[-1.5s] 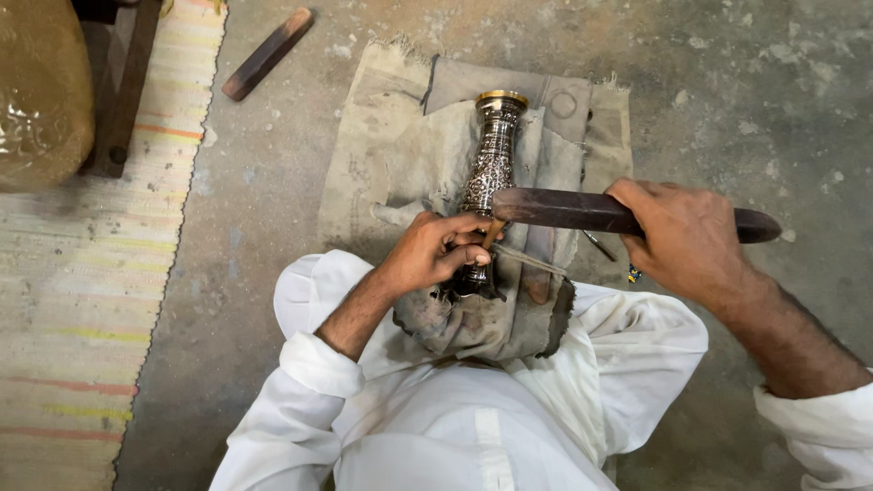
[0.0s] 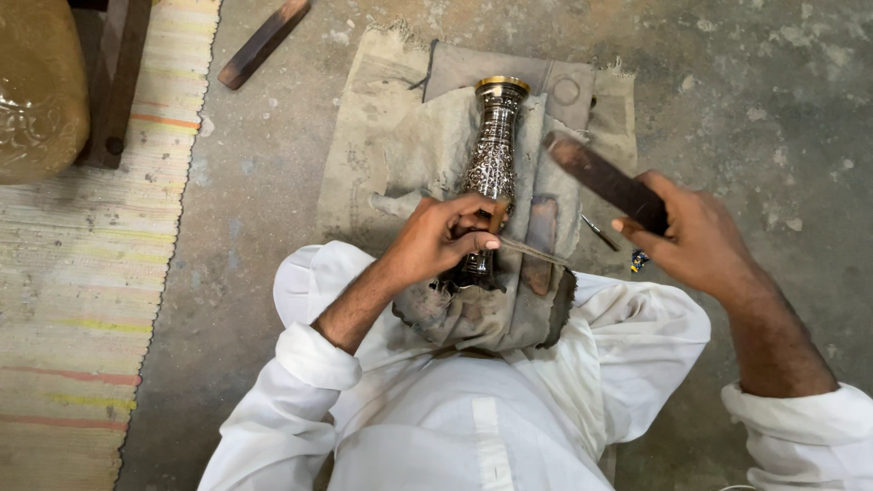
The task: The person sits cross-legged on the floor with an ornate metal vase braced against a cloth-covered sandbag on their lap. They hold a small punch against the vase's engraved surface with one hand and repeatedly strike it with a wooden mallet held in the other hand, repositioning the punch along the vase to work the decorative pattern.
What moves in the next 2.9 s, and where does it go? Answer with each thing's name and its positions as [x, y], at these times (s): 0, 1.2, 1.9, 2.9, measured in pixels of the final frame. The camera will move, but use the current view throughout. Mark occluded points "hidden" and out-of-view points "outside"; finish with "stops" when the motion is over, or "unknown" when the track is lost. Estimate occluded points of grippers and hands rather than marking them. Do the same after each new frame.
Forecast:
dark wooden mallet stick: [623, 192] [630, 197] [643, 198] [640, 230]
small brown punch: [496, 222] [509, 225] [511, 226] [516, 223]

